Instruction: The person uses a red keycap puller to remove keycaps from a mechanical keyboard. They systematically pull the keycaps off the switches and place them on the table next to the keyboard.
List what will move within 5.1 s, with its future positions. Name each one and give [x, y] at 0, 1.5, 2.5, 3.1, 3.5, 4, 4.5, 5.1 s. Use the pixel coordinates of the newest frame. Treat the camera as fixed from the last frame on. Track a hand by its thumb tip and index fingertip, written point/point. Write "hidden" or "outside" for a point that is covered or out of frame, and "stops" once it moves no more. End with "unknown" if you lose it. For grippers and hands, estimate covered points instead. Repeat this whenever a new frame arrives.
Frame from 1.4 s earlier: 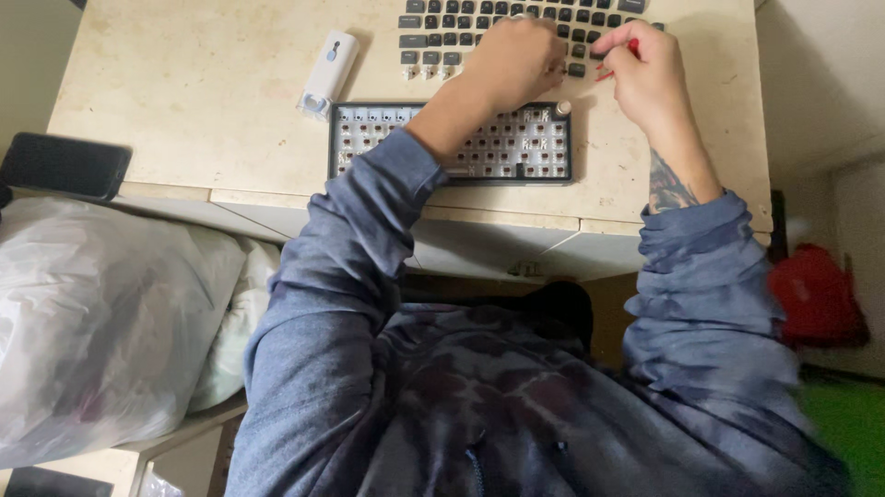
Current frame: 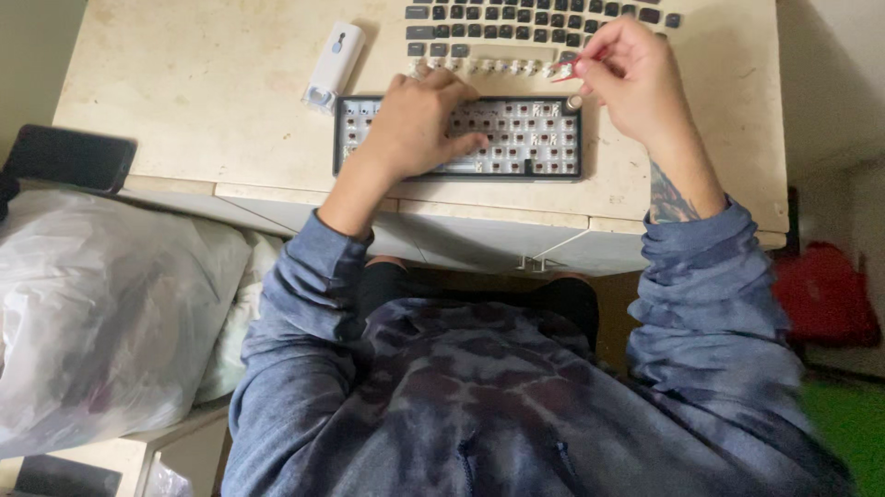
red keycap puller: [571, 64] [526, 78] [518, 97] [508, 105] [502, 102] [505, 104] [515, 102] [519, 104]
left hand: [483, 145]/[472, 98] [508, 178]/[489, 113] [507, 179]/[489, 115] [508, 179]/[491, 111] [507, 182]/[491, 112] [507, 183]/[491, 113] [489, 120]/[490, 99] [505, 104]/[509, 94]
right hand: [578, 61]/[587, 48] [524, 106]/[519, 105] [526, 107]/[518, 103] [518, 108]/[511, 102] [515, 105]/[509, 92] [509, 114]/[507, 96] [519, 113]/[517, 87] [523, 115]/[524, 87]

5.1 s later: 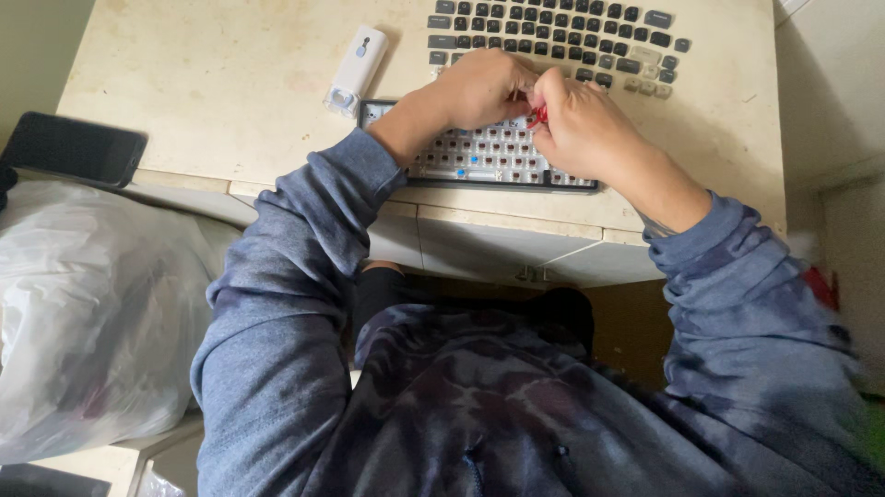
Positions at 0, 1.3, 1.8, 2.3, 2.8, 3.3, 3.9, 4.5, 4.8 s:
red keycap puller: [539, 115] hidden [542, 118] [550, 108] [557, 108] [550, 102] [545, 103] stops
left hand: [525, 114]/[529, 104] [514, 197]/[516, 119] [511, 192]/[508, 117] [513, 105]/[512, 99] [478, 196]/[492, 96] [484, 191]/[502, 79] stops
right hand: [543, 125]/[545, 98] [532, 129]/[535, 117] [533, 132]/[538, 111] [541, 114]/[544, 105] [545, 119]/[550, 99] [550, 97]/[556, 90] [545, 102]/[556, 86] [548, 94]/[549, 84] [551, 91]/[551, 80]

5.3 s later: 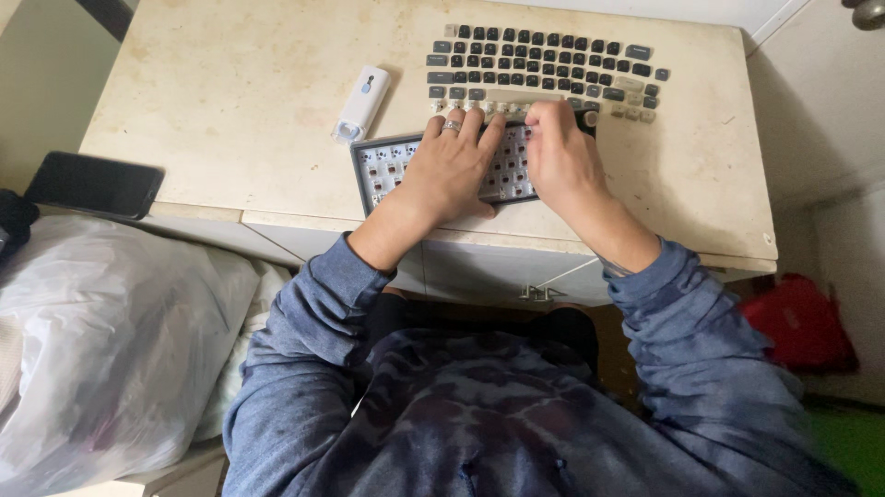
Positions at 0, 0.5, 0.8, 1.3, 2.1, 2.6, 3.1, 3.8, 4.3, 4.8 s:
right hand: [535, 132]/[535, 115] [541, 123]/[544, 112] [538, 127]/[540, 121] [540, 129]/[546, 118] [532, 128]/[549, 124] [532, 139]/[539, 117] [528, 144]/[546, 124] [530, 141]/[543, 125] [526, 140]/[540, 132] [529, 143]/[543, 136]

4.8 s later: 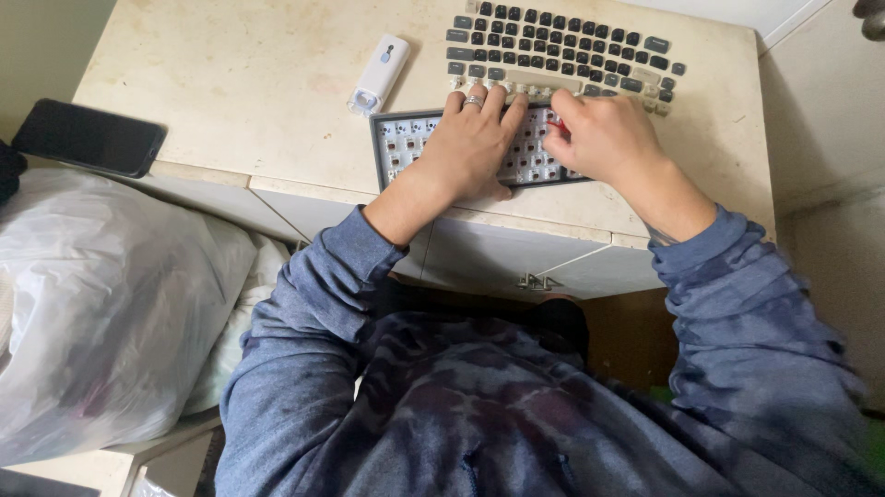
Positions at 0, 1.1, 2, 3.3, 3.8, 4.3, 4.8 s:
red keycap puller: [557, 124] [584, 118] [577, 121] [576, 127] [572, 117] [581, 117] [566, 137]
left hand: [503, 199]/[519, 94] [533, 112]/[538, 107] [533, 120]/[558, 131] [527, 130]/[555, 118] [507, 201]/[514, 105] [546, 131]/[549, 119] [552, 134]/[552, 127]
right hand: [550, 124]/[565, 117] [568, 132]/[577, 110] [572, 130]/[572, 107] [565, 132]/[572, 109] [567, 132]/[574, 105] [562, 138]/[565, 110] [559, 148]/[573, 132]

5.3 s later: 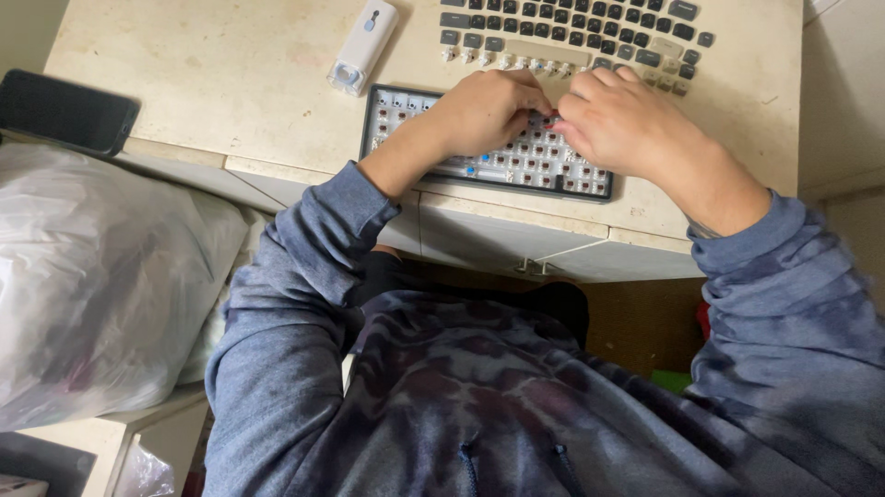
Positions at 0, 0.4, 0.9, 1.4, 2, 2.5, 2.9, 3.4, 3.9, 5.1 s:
left hand: [522, 118]/[546, 113] [521, 122]/[549, 116] [521, 128]/[546, 122] [519, 125]/[536, 111] [516, 128]/[541, 117] [524, 213]/[521, 97] [526, 210]/[519, 97] [526, 205]/[538, 121] [525, 205]/[544, 121] [522, 202]/[535, 117]
right hand: [557, 133]/[576, 122] [559, 134]/[568, 121] [559, 139]/[577, 134] [566, 145]/[583, 139] [559, 140]/[572, 138] [565, 138]/[587, 133] [567, 134]/[579, 128] [559, 136]/[572, 130] [560, 127]/[573, 112] [563, 135]/[573, 128]

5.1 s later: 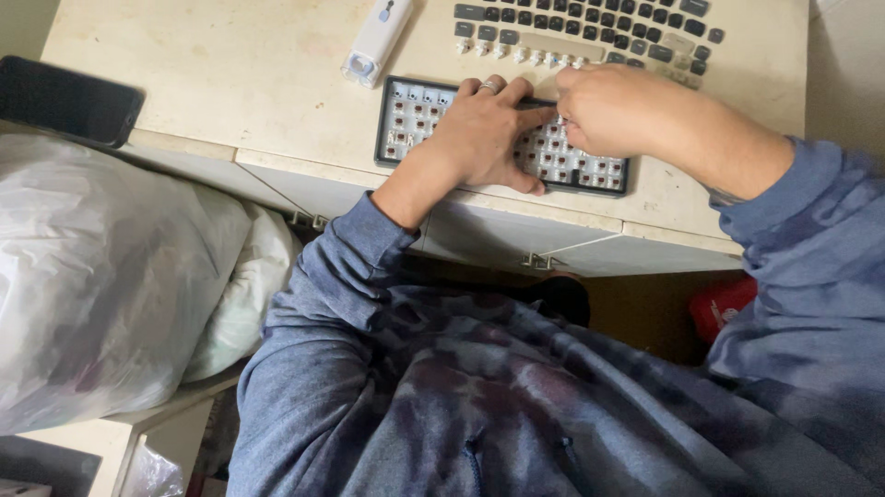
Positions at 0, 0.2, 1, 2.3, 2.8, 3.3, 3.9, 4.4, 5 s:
red keycap puller: [564, 120] [586, 118] [590, 97] [595, 104] [606, 98] [617, 91] [648, 83] [655, 79] [675, 72]
small white key switch: hidden [570, 115] [567, 90] [569, 95] [589, 102] [599, 77] [596, 63] [619, 71] [638, 72]
left hand: [533, 198]/[547, 113] [554, 171]/[553, 103] [566, 103]/[565, 92] [569, 101]/[565, 100] [584, 119]/[576, 99] [592, 88]/[600, 84] [588, 74]/[587, 77] [588, 188]/[573, 88] [596, 205]/[589, 96]
right hand: [574, 132]/[584, 125] [581, 128]/[593, 122] [584, 115]/[609, 116] [583, 114]/[601, 92] [587, 119]/[590, 55] [611, 99]/[614, 42] [605, 85]/[618, 63] [624, 84]/[631, 67] [641, 77]/[645, 65]

